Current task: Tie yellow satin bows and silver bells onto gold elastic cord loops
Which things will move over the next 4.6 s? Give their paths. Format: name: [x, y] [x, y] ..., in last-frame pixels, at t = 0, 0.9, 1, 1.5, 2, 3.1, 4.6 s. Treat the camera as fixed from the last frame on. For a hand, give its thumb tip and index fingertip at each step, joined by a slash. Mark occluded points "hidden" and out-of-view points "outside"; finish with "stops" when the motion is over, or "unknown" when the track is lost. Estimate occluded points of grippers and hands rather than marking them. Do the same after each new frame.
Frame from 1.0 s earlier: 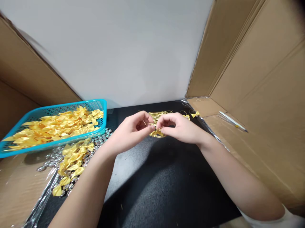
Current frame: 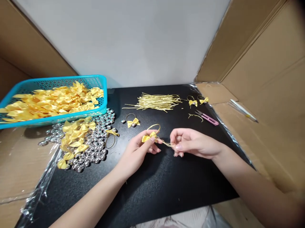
yellow satin bow with silver bell and gold cord loop: [150, 137] [148, 141] [149, 142] [154, 140] [153, 145] [154, 156] [161, 150]
left hand: [158, 137]/[159, 132] [154, 141]/[155, 135] [154, 142]/[154, 133] [156, 143]/[160, 141] [157, 142]/[158, 144] [162, 149]/[165, 149] [161, 148]/[163, 149]
right hand: [174, 150]/[174, 144] [179, 144]/[178, 140] [177, 144]/[176, 141] [175, 144]/[174, 142] [177, 142]/[176, 138] [177, 140]/[175, 138] [166, 147]/[166, 151]

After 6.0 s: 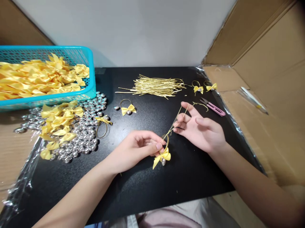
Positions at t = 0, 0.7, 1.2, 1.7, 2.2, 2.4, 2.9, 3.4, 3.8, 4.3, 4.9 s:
yellow satin bow with silver bell and gold cord loop: [163, 156] [165, 148] [164, 137] [160, 134] [157, 133] [156, 132] [157, 130] [167, 132] [166, 134] [162, 134] [160, 134]
left hand: [166, 147]/[166, 147] [164, 149]/[169, 145] [157, 142]/[162, 141] [154, 138]/[158, 139] [152, 136]/[154, 137] [151, 134]/[154, 136] [150, 134]/[154, 136] [158, 142]/[166, 144] [158, 139]/[157, 138] [161, 140]/[161, 145] [162, 139]/[162, 137]
right hand: [192, 120]/[182, 105] [175, 144]/[193, 92] [180, 137]/[205, 88] [216, 112]/[217, 114] [189, 127]/[196, 95] [196, 113]/[195, 102] [162, 141]/[161, 142] [166, 131]/[163, 138] [167, 135]/[163, 136] [163, 138]/[160, 136] [170, 129]/[162, 141]

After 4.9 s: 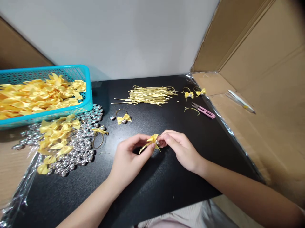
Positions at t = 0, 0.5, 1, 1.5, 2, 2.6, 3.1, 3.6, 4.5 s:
yellow satin bow with silver bell and gold cord loop: [153, 140] [155, 141] [149, 145] [141, 141] [148, 139] [133, 129] [127, 129] [124, 129] [130, 146]
left hand: [156, 145]/[156, 143] [154, 146]/[155, 146] [154, 148]/[149, 146] [147, 141]/[145, 141] [149, 138]/[149, 137] [136, 131]/[132, 132] [129, 132]/[124, 131] [127, 132]/[122, 133] [133, 146]/[139, 148]
right hand: [161, 135]/[156, 147] [158, 133]/[152, 143] [154, 123]/[156, 128] [164, 121]/[162, 121] [163, 135]/[160, 133] [173, 121]/[171, 122] [172, 122]/[172, 121] [171, 123]/[174, 124] [174, 124]/[175, 124]

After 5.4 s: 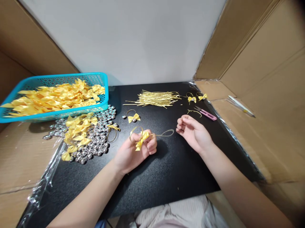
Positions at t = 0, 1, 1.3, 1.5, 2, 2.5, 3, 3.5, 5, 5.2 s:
yellow satin bow with silver bell and gold cord loop: [142, 139] [152, 143] [154, 144] [153, 142] [148, 138] [149, 137] [140, 134] [146, 137] [150, 144] [150, 144]
left hand: [147, 137]/[145, 143] [157, 142]/[160, 147] [159, 142]/[160, 148] [157, 141]/[161, 143] [150, 135]/[154, 137] [149, 132]/[148, 139] [140, 130]/[139, 135] [146, 132]/[144, 140] [157, 144]/[159, 146] [156, 144]/[157, 149]
right hand: [182, 119]/[184, 121] [162, 140]/[160, 143] [163, 140]/[162, 145] [164, 139]/[165, 144] [165, 141]/[168, 146] [158, 147]/[154, 137] [162, 141]/[163, 148] [160, 146]/[158, 150] [160, 144]/[161, 149] [161, 144]/[161, 149]

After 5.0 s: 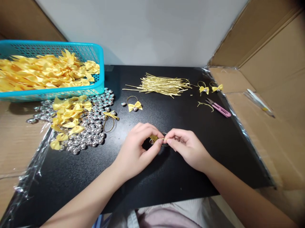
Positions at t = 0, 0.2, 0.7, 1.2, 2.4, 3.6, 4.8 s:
yellow satin bow with silver bell and gold cord loop: [153, 139] [153, 139] [156, 145] [154, 146] [157, 150] [164, 142] [167, 151]
left hand: [162, 140]/[163, 142] [160, 140]/[161, 146] [163, 143]/[162, 146] [158, 144]/[160, 150] [163, 142]/[161, 149] [163, 139]/[158, 134] [167, 143]/[161, 137]
right hand: [165, 141]/[165, 146] [166, 140]/[165, 145] [166, 143]/[167, 150] [175, 132]/[173, 137] [166, 141]/[166, 144] [166, 144]/[162, 145] [169, 144]/[165, 146]

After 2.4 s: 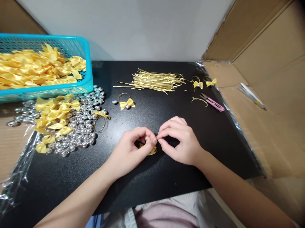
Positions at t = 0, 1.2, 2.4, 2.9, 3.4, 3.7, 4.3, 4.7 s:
yellow satin bow with silver bell and gold cord loop: [150, 148] [156, 139] [160, 148] [159, 147] [159, 142] [151, 146] [166, 125] [160, 125]
left hand: [156, 140]/[155, 146] [156, 137]/[150, 131] [160, 140]/[153, 135] [159, 138]/[151, 131] [156, 138]/[150, 132] [145, 132]/[145, 126] [134, 125]/[109, 95] [166, 130]/[170, 123]
right hand: [160, 138]/[159, 142] [159, 141]/[155, 142] [162, 141]/[159, 144] [162, 138]/[157, 141] [152, 153]/[153, 137] [154, 140]/[156, 139] [166, 129]/[165, 130] [170, 119]/[167, 130]

